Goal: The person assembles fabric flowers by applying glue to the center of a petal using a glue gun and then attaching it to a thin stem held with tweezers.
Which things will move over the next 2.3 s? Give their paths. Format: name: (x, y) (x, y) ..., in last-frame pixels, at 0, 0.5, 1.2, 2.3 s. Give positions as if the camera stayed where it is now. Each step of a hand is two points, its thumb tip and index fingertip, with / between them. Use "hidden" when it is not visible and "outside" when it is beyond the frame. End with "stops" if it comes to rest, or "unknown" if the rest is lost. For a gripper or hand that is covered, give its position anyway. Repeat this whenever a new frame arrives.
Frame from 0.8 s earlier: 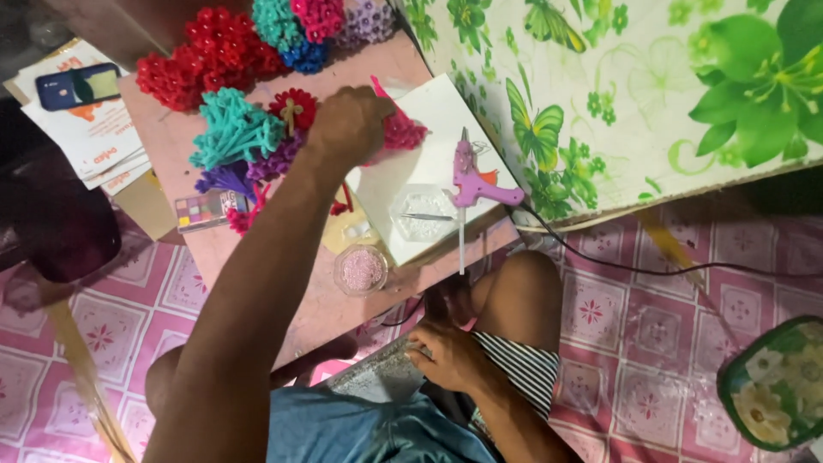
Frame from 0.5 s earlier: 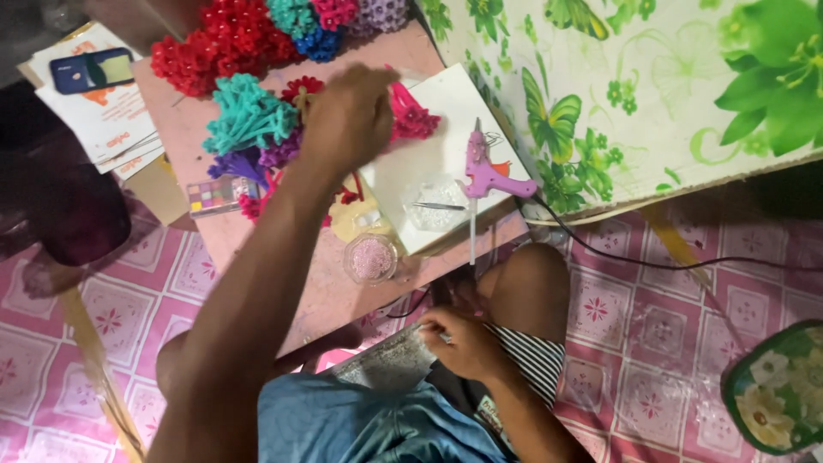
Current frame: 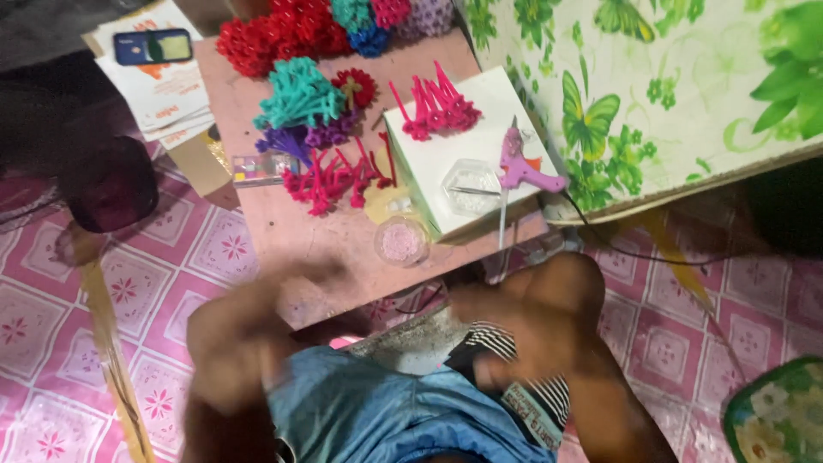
left hand: (273, 350)/(330, 293) (248, 326)/(189, 310) (342, 224)/(341, 207) (383, 324)/(394, 284)
right hand: (502, 353)/(477, 301) (631, 363)/(651, 262) (478, 297)/(472, 259) (403, 289)/(396, 279)

